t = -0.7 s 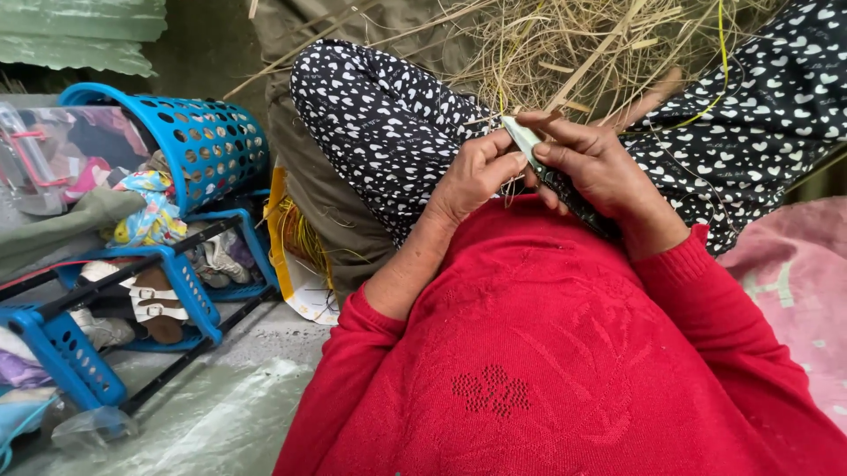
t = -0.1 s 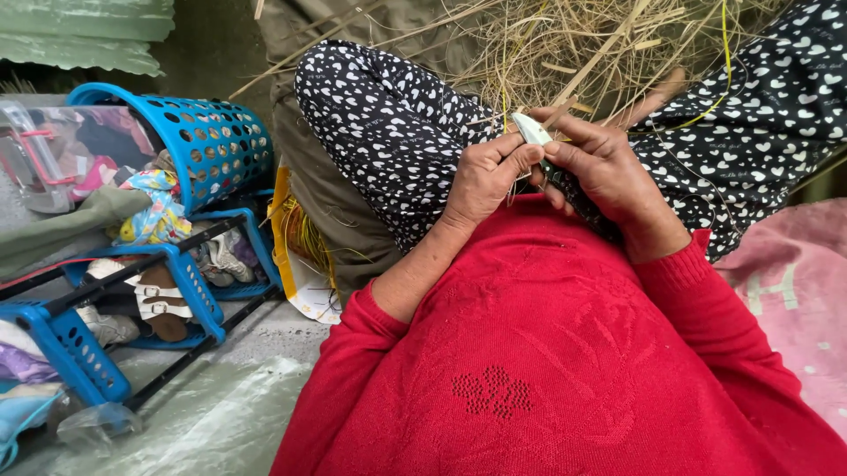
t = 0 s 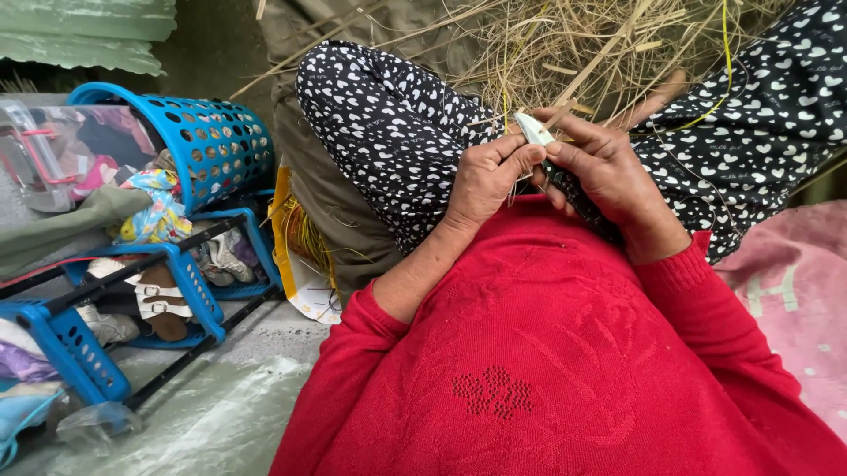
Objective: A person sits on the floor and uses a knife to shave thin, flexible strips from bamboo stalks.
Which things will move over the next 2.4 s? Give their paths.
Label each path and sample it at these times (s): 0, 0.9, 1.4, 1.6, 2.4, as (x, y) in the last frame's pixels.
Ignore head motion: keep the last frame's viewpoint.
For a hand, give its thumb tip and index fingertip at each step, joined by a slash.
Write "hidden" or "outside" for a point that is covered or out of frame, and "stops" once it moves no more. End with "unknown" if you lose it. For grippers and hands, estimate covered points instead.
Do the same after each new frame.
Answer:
knife with black handle: (561, 173) (571, 178) (577, 171) (585, 179) (605, 148)
thin yellow bamboo strip: (507, 127) (508, 124) (506, 127) (510, 125) (538, 145)
left hand: (549, 151)/(545, 167) (560, 147)/(547, 164) (554, 146)/(552, 143) (552, 151)/(552, 128) (535, 126)/(536, 90)
right hand: (556, 148)/(540, 106) (562, 147)/(548, 106) (573, 145)/(559, 109) (574, 146)/(560, 106) (597, 112)/(588, 67)

